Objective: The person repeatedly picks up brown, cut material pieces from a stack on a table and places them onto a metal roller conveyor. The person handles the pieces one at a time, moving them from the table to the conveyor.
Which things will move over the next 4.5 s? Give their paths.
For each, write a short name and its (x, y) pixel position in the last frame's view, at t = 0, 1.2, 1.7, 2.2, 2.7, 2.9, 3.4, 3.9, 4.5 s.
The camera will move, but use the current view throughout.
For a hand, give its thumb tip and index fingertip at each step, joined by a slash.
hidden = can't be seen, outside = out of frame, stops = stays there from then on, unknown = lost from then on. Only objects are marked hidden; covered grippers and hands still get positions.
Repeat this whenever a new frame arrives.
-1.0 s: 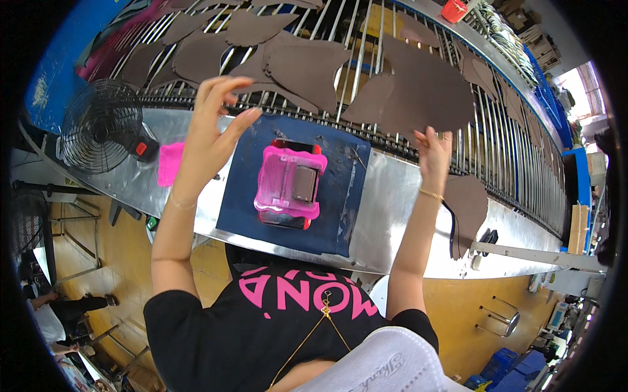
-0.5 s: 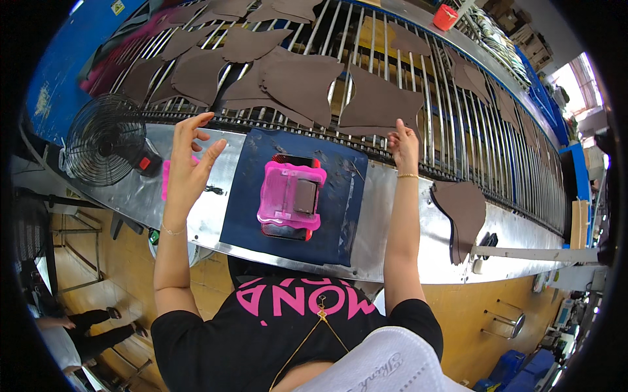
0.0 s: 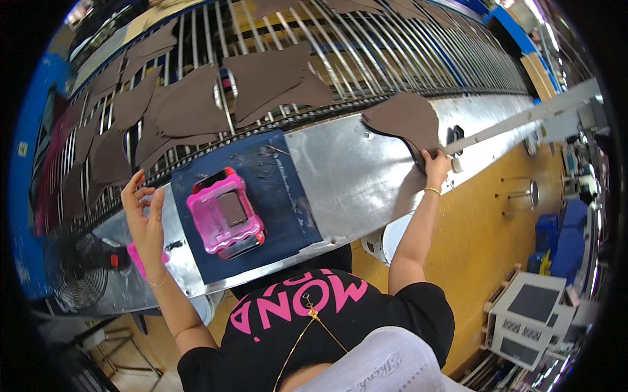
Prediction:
brown cut material piece: (405, 120) (163, 152) (152, 183) (308, 168) (372, 129) (353, 94) (255, 56) (244, 69) (259, 70)
left hand: (159, 191)/(143, 172) (127, 200)/(131, 196) (121, 249)/(119, 246) (219, 204)/(214, 199) (288, 96)/(288, 96) (288, 28)/(291, 19) (118, 142)/(104, 118) (119, 199)/(103, 184) (141, 188)/(127, 168)
right hand: (423, 152)/(439, 151) (280, 145)/(272, 131) (243, 195)/(238, 186) (354, 180)/(355, 173) (445, 154)/(448, 155) (419, 121)/(421, 125) (257, 81)/(267, 69) (259, 89)/(256, 95) (420, 157)/(434, 162)

